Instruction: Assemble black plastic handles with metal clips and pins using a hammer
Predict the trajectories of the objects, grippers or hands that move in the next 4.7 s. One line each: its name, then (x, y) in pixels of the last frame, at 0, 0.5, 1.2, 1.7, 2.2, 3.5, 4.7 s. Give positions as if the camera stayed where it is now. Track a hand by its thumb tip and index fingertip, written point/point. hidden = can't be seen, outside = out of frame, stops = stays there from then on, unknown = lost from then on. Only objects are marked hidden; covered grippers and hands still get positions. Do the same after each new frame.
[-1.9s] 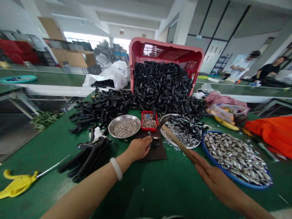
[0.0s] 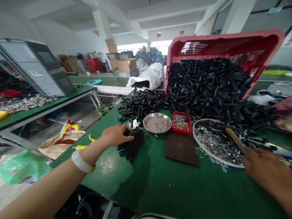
wooden-handled hammer: (239, 144) (252, 162) stops
bunch of black handles with clips: (131, 145) (126, 142) (114, 152) (114, 152) outside outside outside
left hand: (135, 135)/(128, 128) (122, 126)/(121, 140) (125, 168)/(112, 137) (130, 165)/(113, 139) outside outside outside
right hand: (231, 150)/(229, 143) (137, 132)/(138, 139) (124, 162)/(133, 134) (129, 154)/(132, 140) outside outside outside

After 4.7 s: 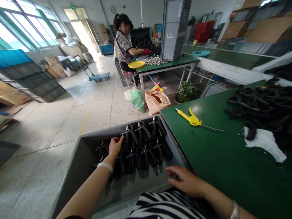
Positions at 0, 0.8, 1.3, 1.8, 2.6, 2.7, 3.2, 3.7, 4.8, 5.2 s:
left hand: (124, 137)/(120, 138) (127, 145)/(126, 144) unknown
right hand: (170, 181)/(164, 171) (170, 182)/(164, 171) (176, 186)/(168, 171) outside unknown

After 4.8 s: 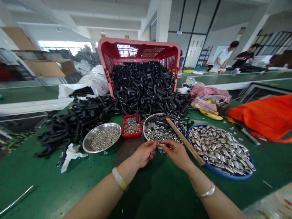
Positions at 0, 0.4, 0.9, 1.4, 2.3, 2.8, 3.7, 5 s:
silver metal clip: (162, 145) (155, 147) (150, 145) (152, 144) (153, 137) (153, 138) (156, 134) (162, 133)
small metal eye bolt: (158, 144) (152, 147) (148, 146) (150, 145) (151, 140) (151, 141) (152, 138) (159, 137)
left hand: (159, 143)/(158, 144) (151, 145)/(150, 146) (147, 145)/(147, 148) (149, 144)/(149, 147) (150, 137)/(151, 139) (152, 141)/(153, 142) (153, 139)/(154, 140) (137, 110)/(134, 108)
right hand: (162, 147)/(159, 143) (155, 150)/(154, 146) (151, 148)/(152, 144) (154, 146)/(155, 143) (155, 139)/(150, 130) (156, 140)/(151, 128) (154, 135)/(154, 132) (161, 132)/(160, 133)

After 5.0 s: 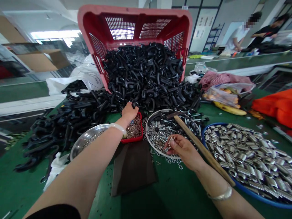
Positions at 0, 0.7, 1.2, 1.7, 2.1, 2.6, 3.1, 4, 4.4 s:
black plastic handle: (134, 105) (155, 165) (149, 187) (164, 182) (158, 143) (170, 148) (163, 138) (158, 137) (157, 144)
silver metal clip: (171, 141) (177, 157) (170, 195) (192, 194) (261, 133) (215, 158) (202, 160) (195, 152) (192, 154)
small metal eye bolt: (168, 148) (168, 162) (166, 203) hidden hidden hidden hidden hidden hidden
left hand: (137, 107)/(133, 104) (163, 168)/(164, 165) (158, 193)/(162, 189) (183, 195)/(169, 193) (162, 149)/(161, 149) (166, 151)/(169, 147) (159, 143)/(160, 138) (162, 142)/(162, 142) (169, 147)/(170, 146)
right hand: (170, 141)/(169, 140) (172, 159)/(171, 154) (174, 198)/(169, 187) (181, 197)/(178, 189) (251, 126)/(259, 129) (218, 159)/(210, 146) (196, 160)/(192, 156) (191, 154)/(188, 147) (191, 154)/(189, 149)

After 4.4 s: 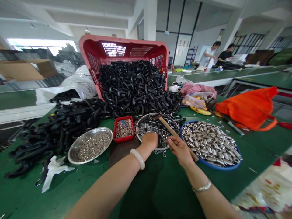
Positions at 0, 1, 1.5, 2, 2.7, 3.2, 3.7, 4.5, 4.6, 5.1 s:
black plastic handle: (145, 138) (141, 155) (141, 157) (140, 168) (134, 174) (130, 178) (133, 162) (139, 158) (138, 159) (134, 159)
silver metal clip: (170, 141) (153, 146) (150, 148) (143, 146) (139, 152) (139, 151) (136, 147) (140, 144) (138, 145) (132, 144)
left hand: (155, 141)/(156, 140) (150, 147)/(148, 147) (150, 148)/(147, 148) (145, 156)/(145, 158) (139, 162)/(141, 161) (136, 167)/(141, 166) (133, 145)/(136, 152) (137, 142)/(142, 147) (136, 143)/(140, 147) (135, 142)/(138, 145)
right hand: (168, 140)/(168, 138) (154, 145)/(153, 141) (154, 146)/(153, 143) (145, 146)/(138, 142) (141, 153)/(134, 153) (140, 154)/(135, 152) (153, 131)/(152, 132) (143, 141)/(139, 143) (142, 146)/(137, 145) (149, 124)/(150, 125)

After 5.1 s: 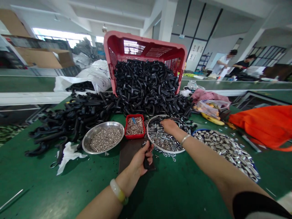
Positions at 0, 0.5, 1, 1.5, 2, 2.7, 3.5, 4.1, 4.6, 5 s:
black plastic handle: (146, 158) (145, 158) (145, 159) (141, 160) (142, 151) (145, 153) (140, 153) (136, 157) (138, 147) (137, 150)
silver metal clip: (145, 144) (145, 144) (145, 144) (145, 144) (143, 139) (143, 142) (140, 144) (139, 143) (140, 140) hidden
small black-handled pin tool: hidden hidden (157, 144) (150, 149) (152, 151) (158, 151) (150, 150) hidden hidden hidden
left hand: (149, 141)/(150, 145) (148, 143)/(149, 146) (148, 142)/(150, 146) (141, 144)/(146, 152) (146, 149)/(147, 149) (151, 154)/(149, 152) (147, 149)/(144, 152) (144, 144)/(142, 149) (147, 154)/(143, 149) (139, 159)/(139, 143)
right hand: (161, 126)/(161, 126) (156, 124)/(157, 120) (159, 147)/(155, 141) (153, 152)/(148, 145) (153, 154)/(153, 148) (157, 154)/(157, 150) (148, 148)/(151, 153) (146, 144)/(147, 151) (145, 143)/(143, 150) (143, 149)/(144, 147)

